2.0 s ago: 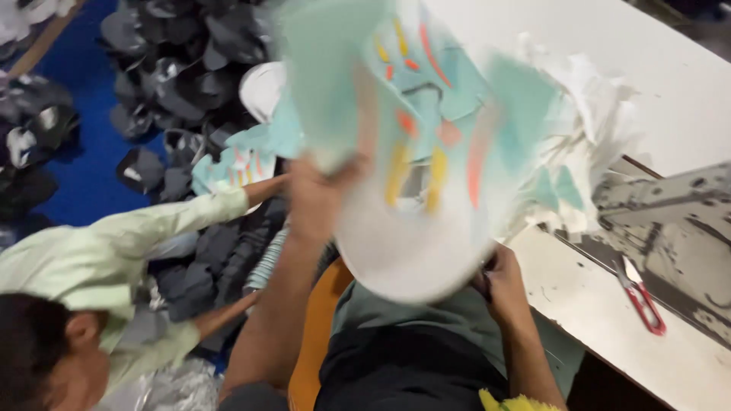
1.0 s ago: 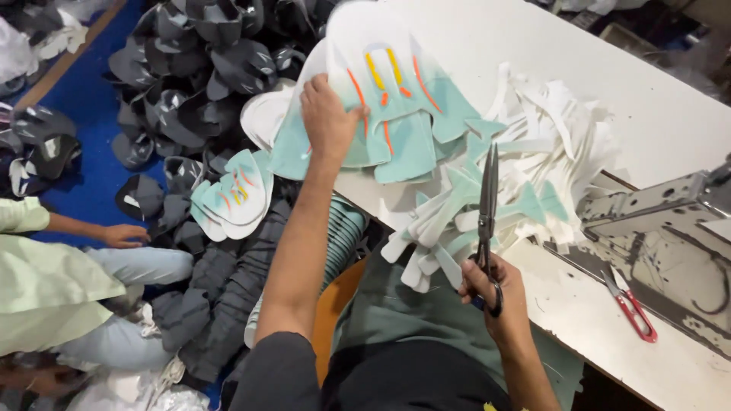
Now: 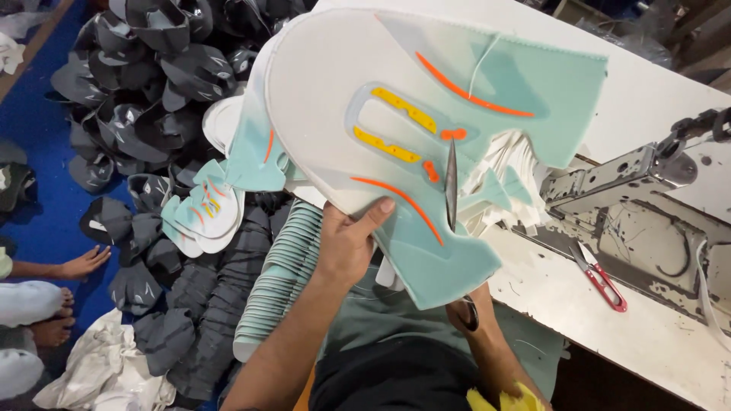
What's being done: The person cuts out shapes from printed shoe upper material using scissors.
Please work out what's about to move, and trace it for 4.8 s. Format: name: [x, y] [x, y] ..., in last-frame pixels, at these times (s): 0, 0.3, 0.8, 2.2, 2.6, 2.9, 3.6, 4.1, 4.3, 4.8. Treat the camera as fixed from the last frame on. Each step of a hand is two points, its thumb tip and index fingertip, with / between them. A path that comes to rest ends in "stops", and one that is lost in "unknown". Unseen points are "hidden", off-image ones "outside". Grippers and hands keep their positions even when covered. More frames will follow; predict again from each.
large black scissors: [453, 223] [458, 226] [464, 236] [453, 239] [451, 238] [456, 234] [458, 228] [452, 181] [448, 177] [450, 185]
mint and white shoe upper: [411, 137] [426, 154] [444, 165] [452, 191] [449, 191] [452, 198] [454, 218] [460, 204] [467, 197] [466, 193]
left hand: [387, 205]/[386, 182] [397, 215]/[396, 192] [398, 203]/[398, 186] [400, 187]/[390, 143] [400, 191]/[389, 147] [401, 193]/[396, 154] [409, 202]/[403, 172] [401, 212]/[391, 171] [385, 198]/[389, 182] [398, 219]/[394, 191]
right hand: [446, 276]/[443, 258] [428, 272]/[425, 264] [449, 277]/[446, 268] [444, 283]/[443, 284] [438, 280]/[437, 284] [441, 277]/[448, 287] [435, 274]/[430, 248] [457, 272]/[454, 245] [458, 274]/[453, 248] [463, 277]/[459, 259]

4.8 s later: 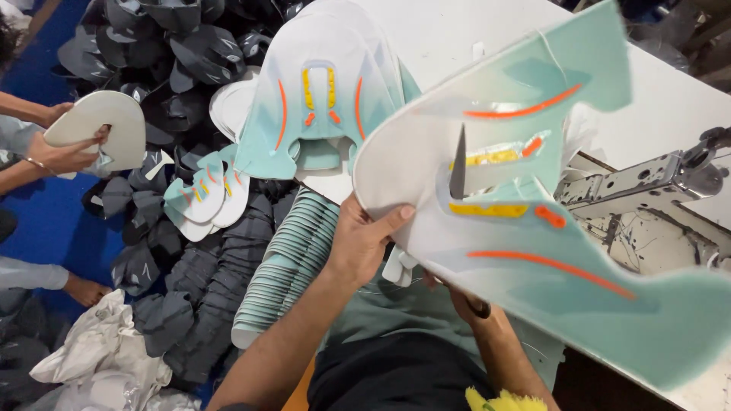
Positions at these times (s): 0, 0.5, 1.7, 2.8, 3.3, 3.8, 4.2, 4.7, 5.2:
large black scissors: [458, 180] [469, 194] [463, 188] [473, 213] [468, 202] [473, 203] [463, 268] [445, 226] [431, 236]
mint and white shoe upper: [491, 186] [507, 195] [469, 177] [475, 224] [451, 230] [456, 237] [483, 114] [545, 60] [545, 60]
mint and white shoe upper: [319, 94] [319, 94] [319, 94] [319, 94] [319, 94] [319, 94] [319, 94] [318, 98] [349, 95]
left hand: [409, 211]/[406, 183] [415, 197]/[409, 161] [420, 197]/[415, 170] [421, 213]/[424, 201] [408, 198]/[417, 176] [418, 205]/[424, 183] [429, 91]/[419, 52] [310, 118]/[240, 101] [317, 163]/[299, 138]
right hand: [467, 273]/[462, 256] [465, 271]/[460, 257] [463, 265]/[454, 252] [474, 246]/[466, 226] [466, 244]/[462, 226] [460, 249]/[462, 228] [441, 253]/[439, 267] [435, 255]/[437, 273] [420, 276]/[414, 275]

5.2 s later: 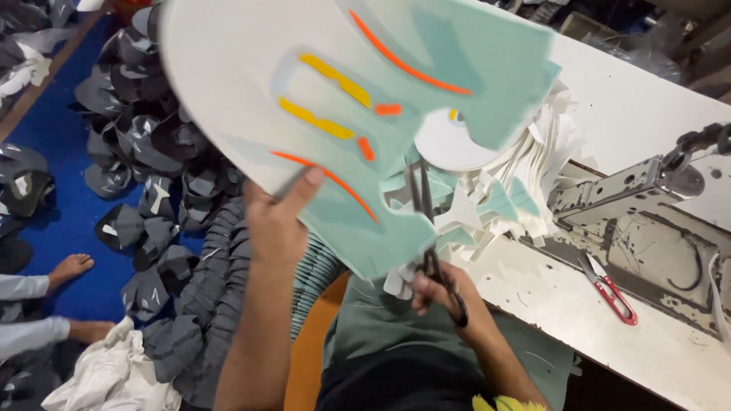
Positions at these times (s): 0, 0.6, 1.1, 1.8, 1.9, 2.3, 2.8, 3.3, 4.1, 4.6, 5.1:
large black scissors: [429, 242] [453, 217] [455, 228] [465, 240] [460, 240] [457, 234] [455, 237] [453, 238] [446, 205] [459, 192] [457, 196]
mint and white shoe upper: [343, 108] [412, 138] [427, 149] [445, 168] [444, 170] [445, 169] [457, 192] [455, 210] [450, 213] [477, 208] [487, 198]
left hand: [315, 174]/[298, 151] [389, 195]/[388, 176] [399, 199]/[403, 181] [397, 194]/[402, 174] [395, 197]/[400, 178] [397, 192]/[397, 160] [405, 190]/[400, 155] [403, 185]/[399, 146] [392, 182]/[388, 145] [397, 196]/[393, 161] [405, 225]/[404, 201]
right hand: [420, 282]/[415, 281] [432, 280]/[434, 265] [443, 276]/[453, 257] [466, 286]/[462, 285] [457, 284]/[457, 281] [449, 280]/[452, 283] [440, 283]/[441, 284] [443, 283]/[429, 277] [438, 270]/[445, 250] [434, 270]/[433, 256] [435, 277]/[430, 263]

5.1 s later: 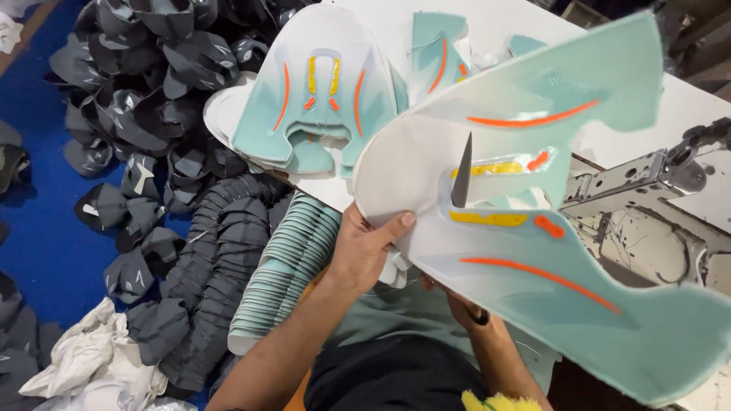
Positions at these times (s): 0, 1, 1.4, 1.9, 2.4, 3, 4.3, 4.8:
large black scissors: [460, 192] [464, 185] [473, 200] [468, 211] [478, 220] [473, 209] [437, 228] [443, 243]
mint and white shoe upper: [493, 194] [475, 154] [482, 175] [481, 194] [485, 224] [458, 240] [549, 34] [549, 34]
mint and white shoe upper: [322, 83] [322, 83] [322, 83] [322, 83] [322, 83] [322, 83] [315, 78] [390, 105]
left hand: [409, 219]/[408, 195] [426, 210]/[421, 182] [430, 200]/[423, 173] [427, 214]/[430, 203] [429, 229]/[435, 212] [402, 222]/[415, 196] [272, 96]/[233, 80] [360, 176]/[339, 142]
right hand: [436, 273]/[431, 259] [449, 283]/[446, 270] [456, 275]/[450, 252] [477, 261]/[454, 241] [493, 259]/[466, 235] [488, 273]/[486, 235] [430, 264]/[433, 281] [424, 286]/[405, 267]

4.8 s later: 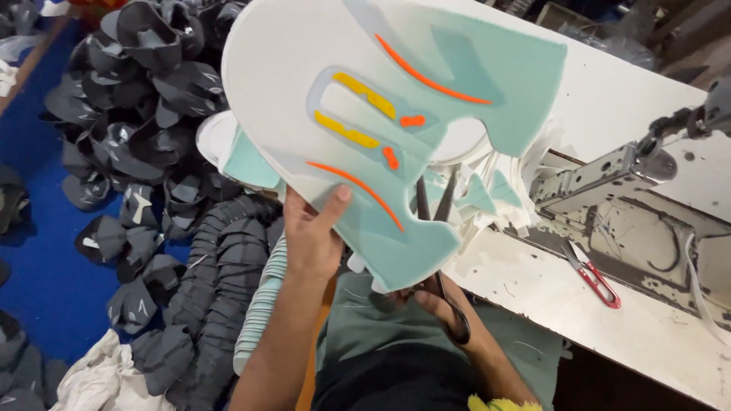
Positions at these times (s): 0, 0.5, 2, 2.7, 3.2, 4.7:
large black scissors: [436, 251] [456, 222] [460, 238] [445, 239] [451, 243] [437, 193]
mint and white shoe upper: [368, 123] [419, 142] [450, 169] [440, 172] [447, 200] [441, 212]
left hand: [347, 191]/[325, 159] [392, 205]/[382, 176] [390, 190]/[378, 145] [390, 165]/[376, 129] [396, 187]/[387, 152] [382, 198]/[378, 164]
right hand: [419, 295]/[401, 278] [431, 275]/[433, 266] [453, 292]/[454, 290] [436, 288]/[429, 282] [437, 291]/[440, 293] [432, 278]/[423, 263]

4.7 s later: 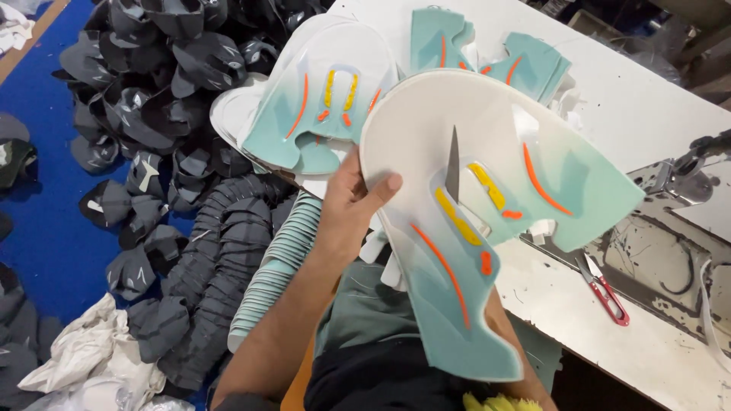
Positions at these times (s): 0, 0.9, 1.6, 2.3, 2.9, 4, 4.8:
large black scissors: [452, 188] [466, 190] [467, 180] [474, 199] [471, 218] [466, 216] [447, 259]
mint and white shoe upper: [472, 205] [502, 191] [484, 146] [479, 178] [480, 201] [448, 241] [464, 101]
left hand: [403, 187]/[401, 153] [413, 212]/[404, 174] [429, 226]/[425, 186] [429, 216]/[423, 186] [429, 205]/[429, 188] [410, 210]/[420, 190] [412, 87]/[397, 55]
right hand: [441, 273]/[432, 258] [446, 276]/[438, 260] [451, 270]/[446, 260] [452, 268]/[447, 260] [452, 271]/[448, 264] [450, 268]/[445, 263] [436, 262]/[435, 267]

